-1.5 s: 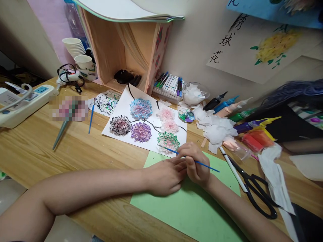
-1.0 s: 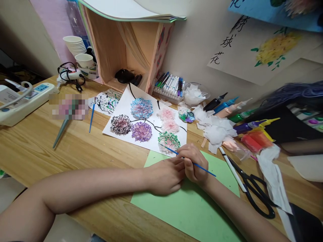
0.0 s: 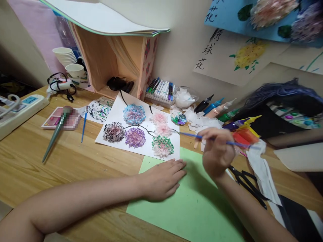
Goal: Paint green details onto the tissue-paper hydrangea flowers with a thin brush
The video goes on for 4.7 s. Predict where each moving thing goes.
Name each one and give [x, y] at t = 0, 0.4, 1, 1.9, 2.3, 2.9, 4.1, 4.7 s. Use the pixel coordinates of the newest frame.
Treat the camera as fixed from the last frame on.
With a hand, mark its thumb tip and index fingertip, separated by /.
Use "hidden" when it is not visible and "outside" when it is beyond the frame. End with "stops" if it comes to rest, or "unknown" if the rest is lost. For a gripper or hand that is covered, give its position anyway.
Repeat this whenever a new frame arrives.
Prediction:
thin blue paintbrush: [209, 139] [198, 115] [198, 114] [198, 114] [201, 113] [185, 134] stops
right hand: [219, 135]/[202, 140] [197, 109]/[190, 118] [196, 111]/[188, 119] [199, 108]/[191, 115] [205, 106]/[194, 113] [181, 130]/[175, 140] [177, 132]/[172, 141] [179, 130]/[173, 139]

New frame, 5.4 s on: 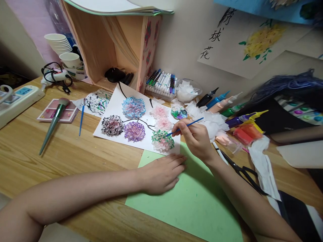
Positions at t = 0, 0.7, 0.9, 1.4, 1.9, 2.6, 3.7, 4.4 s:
thin blue paintbrush: [184, 128] [185, 128] [186, 129] [185, 130] [190, 134] [199, 130] [202, 109] [193, 154]
right hand: [181, 122]/[174, 134] [181, 124]/[175, 134] [181, 124]/[175, 135] [180, 126]/[174, 137] [182, 133]/[173, 139] [193, 126]/[181, 132] [203, 103]/[191, 112] [202, 152]/[191, 157]

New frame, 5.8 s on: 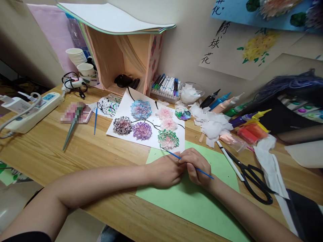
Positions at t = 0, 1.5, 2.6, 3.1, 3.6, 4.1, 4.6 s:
thin blue paintbrush: [188, 163] [207, 139] [203, 142] [199, 148] [195, 149] [196, 149] [206, 112]
left hand: [183, 176]/[183, 176] [172, 169]/[182, 162] [119, 109]/[122, 110] [118, 110]/[121, 106] stops
right hand: [188, 164]/[179, 165] [218, 143]/[208, 143] [215, 139]/[207, 142] [203, 145]/[196, 149] [199, 147]/[191, 149] [203, 147]/[192, 149] [204, 109]/[197, 115]

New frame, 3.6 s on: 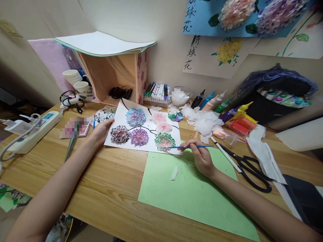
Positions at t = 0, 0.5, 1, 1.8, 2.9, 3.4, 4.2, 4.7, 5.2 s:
thin blue paintbrush: [189, 147] [189, 147] [194, 112] [194, 114] [196, 116] [183, 167] [185, 164] stops
right hand: [192, 145]/[185, 148] [195, 144]/[186, 147] [192, 110]/[187, 116] [198, 108]/[191, 114] [200, 114]/[196, 117] [183, 164]/[176, 168] [185, 161]/[178, 165] stops

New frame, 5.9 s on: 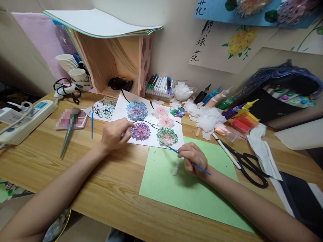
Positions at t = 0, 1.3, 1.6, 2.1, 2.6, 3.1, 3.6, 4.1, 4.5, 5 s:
thin blue paintbrush: [187, 159] [187, 157] [191, 159] [199, 117] [196, 116] [195, 115] [194, 115] [199, 115] [204, 146] [201, 148]
right hand: [186, 156]/[177, 158] [187, 155]/[178, 157] [189, 154]/[180, 158] [200, 115]/[193, 115] [194, 114]/[188, 117] [194, 113]/[188, 115] [194, 113]/[188, 114] [202, 113]/[197, 114] [208, 142]/[202, 145] [203, 147]/[196, 149]

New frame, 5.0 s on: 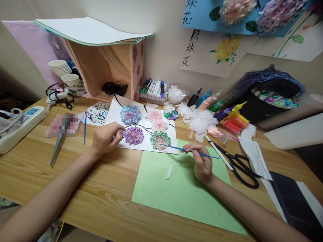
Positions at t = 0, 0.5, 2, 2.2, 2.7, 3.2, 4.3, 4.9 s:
thin blue paintbrush: [193, 152] [195, 152] [197, 152] [198, 152] [194, 152] [194, 152] [190, 121] [188, 118]
right hand: [194, 151]/[187, 152] [197, 150]/[190, 152] [198, 150]/[191, 152] [199, 150]/[191, 153] [196, 150]/[189, 152] [195, 151]/[188, 152] [189, 119]/[183, 122] [188, 117]/[182, 121]

